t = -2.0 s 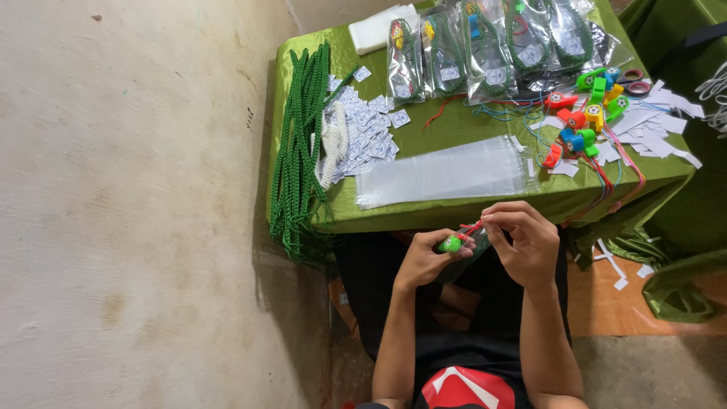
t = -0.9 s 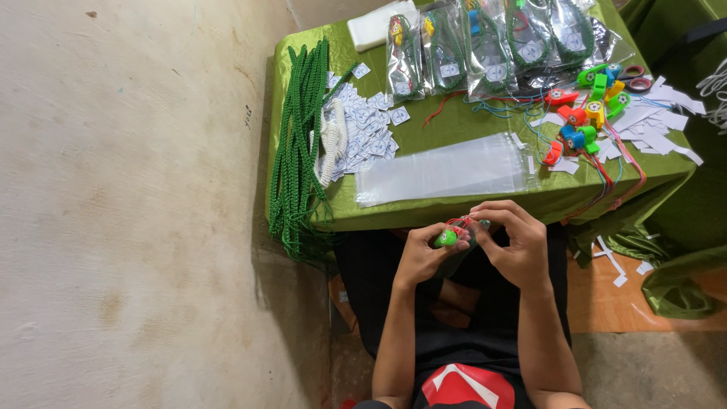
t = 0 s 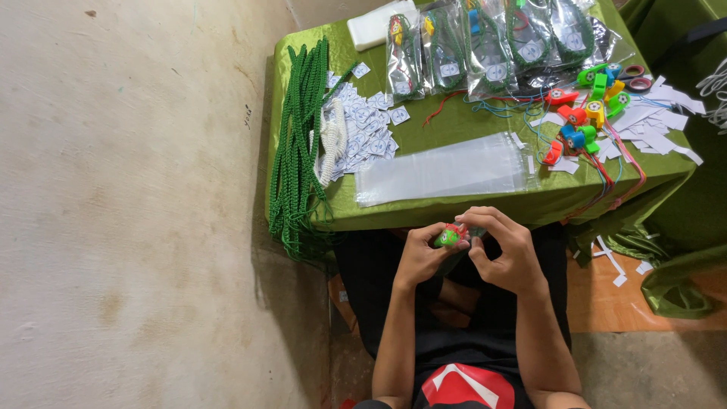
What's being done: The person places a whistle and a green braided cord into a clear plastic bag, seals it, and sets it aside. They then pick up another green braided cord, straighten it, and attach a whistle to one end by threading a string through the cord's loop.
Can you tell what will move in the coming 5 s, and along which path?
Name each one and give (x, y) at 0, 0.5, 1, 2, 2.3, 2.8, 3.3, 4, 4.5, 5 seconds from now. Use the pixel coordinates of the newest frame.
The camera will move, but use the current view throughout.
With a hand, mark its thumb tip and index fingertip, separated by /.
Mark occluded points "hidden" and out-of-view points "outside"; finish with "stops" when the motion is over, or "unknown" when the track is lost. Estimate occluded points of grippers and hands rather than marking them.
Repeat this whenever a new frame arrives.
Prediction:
clear plastic bag: (463, 244) (460, 248) (457, 248) (457, 254) (460, 247) (459, 249) (459, 248) (455, 232) (455, 246) (453, 245)
green braided cord: (453, 260) (452, 262) (452, 262) (457, 260) (470, 242) (464, 255) (465, 251) (460, 239) (459, 260) (458, 256)
left hand: (471, 248)/(462, 240) (472, 248)/(463, 241) (466, 246)/(459, 239) (471, 251)/(465, 243) (470, 253)/(467, 239) (469, 256)/(463, 242) (473, 256)/(467, 240) (467, 260)/(458, 218) stops
right hand: (471, 234)/(459, 221) (458, 236)/(453, 229) (456, 238)/(464, 234) (448, 246)/(446, 235) (449, 242)/(456, 224) (468, 235)/(468, 226) (469, 229)/(466, 227) (468, 222)/(464, 223) (459, 230)/(456, 231) (462, 233)/(459, 233)

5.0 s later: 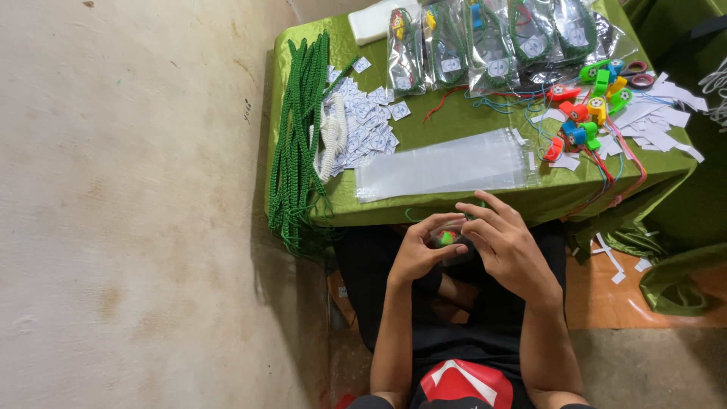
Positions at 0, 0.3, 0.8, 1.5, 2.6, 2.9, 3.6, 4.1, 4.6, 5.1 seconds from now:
green whistle with red string: (446, 237) (449, 238) (443, 235) (459, 228) (459, 224) (459, 226) (455, 221) stops
clear plastic bag: (454, 243) (458, 247) (453, 238) (467, 236) stops
green braided cord: (459, 254) (464, 256) (459, 248) (472, 243) (480, 243) (479, 236) (483, 226) (483, 223) (481, 224) (479, 228)
left hand: (466, 251)/(460, 216) (465, 247)/(458, 215) (464, 250)/(439, 202) (474, 263)/(475, 240) (469, 257)/(482, 243) (466, 260)/(480, 246) (462, 257)/(477, 242) stops
right hand: (464, 230)/(461, 231) (467, 232)/(464, 234) (466, 226)/(465, 228) (479, 221)/(480, 224) (477, 225)/(469, 204) (492, 197)/(492, 191) (518, 147)/(517, 149) (504, 174)/(496, 159) (511, 184)/(490, 156) (513, 180)/(490, 156)

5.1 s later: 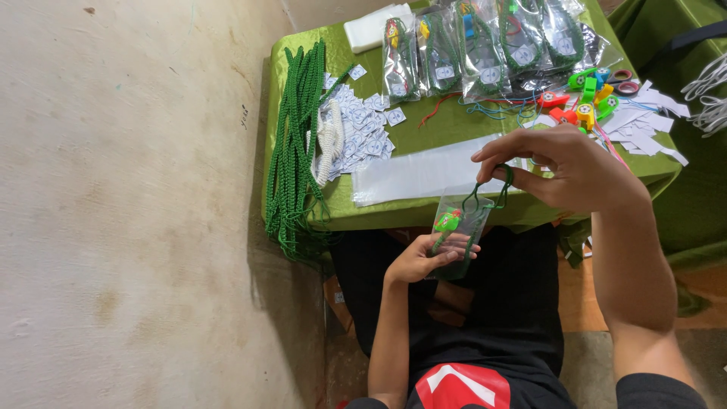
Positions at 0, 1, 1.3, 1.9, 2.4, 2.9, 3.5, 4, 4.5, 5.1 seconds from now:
green whistle with red string: (448, 224) (444, 224) (444, 224) (442, 221) (435, 219) (427, 216) (424, 213) stops
clear plastic bag: (458, 237) (456, 234) (456, 234) (454, 234) (446, 232) (440, 226) (438, 230) stops
green braided cord: (471, 229) (465, 233) (463, 235) (458, 241) (450, 239) (446, 237) (442, 240) stops
small square paper label: hidden hidden hidden hidden hidden hidden hidden hidden (394, 130) (432, 170)
left hand: (455, 258)/(469, 242) (454, 254)/(466, 237) (456, 255)/(467, 239) (457, 255)/(467, 238) (459, 259)/(465, 230) (447, 244)/(455, 224) (438, 236)/(452, 220) (432, 237)/(447, 222) stops
right hand: (503, 181)/(481, 159) (476, 189)/(446, 195) (466, 199)/(439, 186) (469, 209)/(448, 199) (457, 210)/(461, 208) (458, 178)/(443, 169) (420, 154)/(418, 146) (378, 155)/(386, 143) (403, 134)/(400, 131) (442, 164)/(433, 162)

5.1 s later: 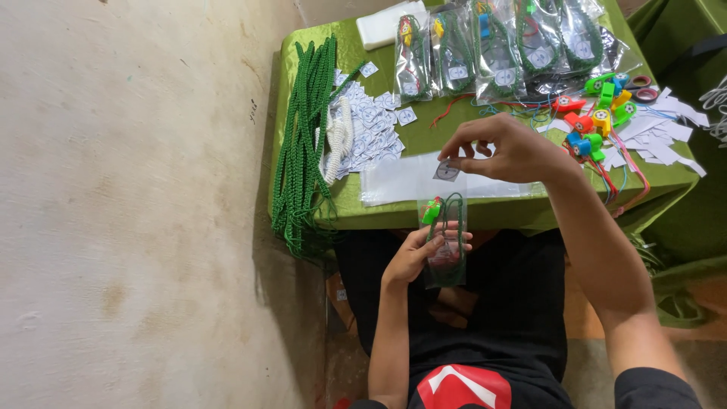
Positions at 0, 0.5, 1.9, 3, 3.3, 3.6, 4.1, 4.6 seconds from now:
green whistle with red string: (431, 212) (432, 212) (433, 214) (444, 230) (447, 232) (444, 232) (443, 239) (443, 242)
clear plastic bag: (444, 231) (444, 231) (445, 234) (454, 237) (458, 234) (457, 238) (455, 244) (450, 247)
green braided cord: (448, 239) (448, 239) (449, 243) (459, 241) (463, 236) (462, 242) (459, 247) (455, 250)
small square paper label: (446, 170) (453, 182) (448, 223) (445, 265) hidden hidden hidden hidden
left hand: (440, 236)/(456, 222) (440, 235)/(457, 222) (449, 248)/(458, 223) (450, 249)/(456, 238) (450, 236)/(446, 221) (444, 232)/(438, 218) (443, 236)/(433, 221) (441, 234)/(424, 242)
right hand: (458, 165)/(448, 162) (457, 174)/(448, 178) (448, 199)/(430, 189) (480, 224)/(482, 216) (477, 229)/(476, 227) (475, 229)/(472, 229) (477, 234)/(476, 233) (480, 235)/(479, 234)

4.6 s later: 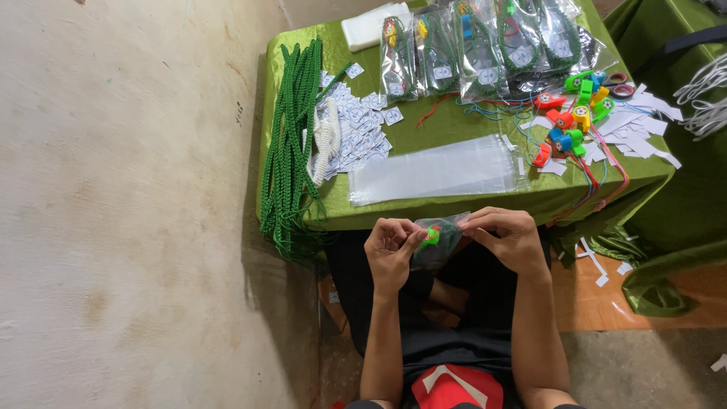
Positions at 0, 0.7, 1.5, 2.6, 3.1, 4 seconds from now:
green whistle with red string: (431, 236) (433, 237) (433, 233) (432, 230) (419, 226) (413, 224)
clear plastic bag: (437, 241) (441, 238) (445, 236) (441, 258) (437, 257) (434, 259)
green braided cord: (442, 244) (445, 247) (449, 242) (445, 260) (439, 258) (437, 256)
left hand: (428, 229)/(411, 237) (428, 227)/(422, 217) (427, 225)/(427, 226) (448, 237)/(436, 221) (434, 232)/(424, 219) (429, 224)/(418, 210)
right hand: (466, 229)/(465, 228) (469, 230)/(469, 220) (464, 225)/(464, 224) (469, 217)/(473, 209) (458, 240)/(456, 232) (437, 244)/(435, 211)

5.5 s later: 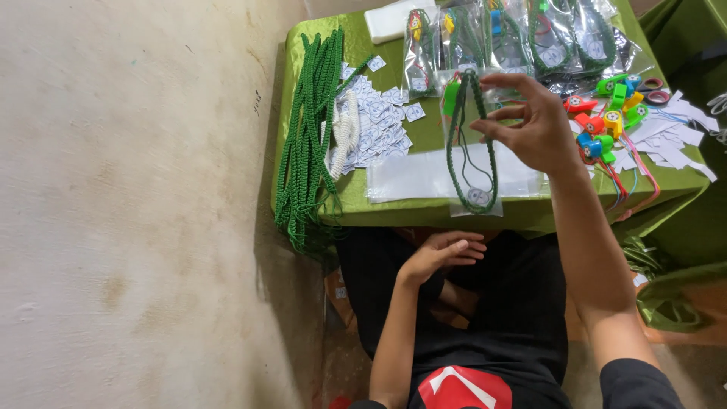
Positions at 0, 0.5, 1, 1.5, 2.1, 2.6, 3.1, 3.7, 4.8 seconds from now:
green whistle with red string: (452, 93) (448, 24) (446, 16) (446, 17) (446, 16) stops
clear plastic bag: (471, 142) (461, 72) (459, 61) (460, 59) (460, 61) (456, 59) (457, 46) stops
green braided cord: (471, 143) (460, 67) (458, 54) (457, 54) (456, 56) (457, 48) stops
small square paper label: (478, 198) (463, 111) (460, 84) (462, 82) (461, 84) (460, 78) stops
left hand: (464, 244)/(479, 239) (470, 270)/(463, 264) (475, 273)/(467, 267) (473, 275)/(466, 271) (473, 275)/(467, 271) (471, 275)/(466, 273) (474, 275)/(471, 268) (372, 234)/(405, 229) (323, 138)/(315, 129)
right hand: (477, 130)/(485, 82) (470, 36)/(476, 9) (465, 24)/(471, 4) (467, 27)/(471, 7) (463, 31)/(472, 21) (461, 19)/(469, 11) (469, 78)/(466, 57) (487, 274)/(476, 269) (450, 294)/(441, 289)

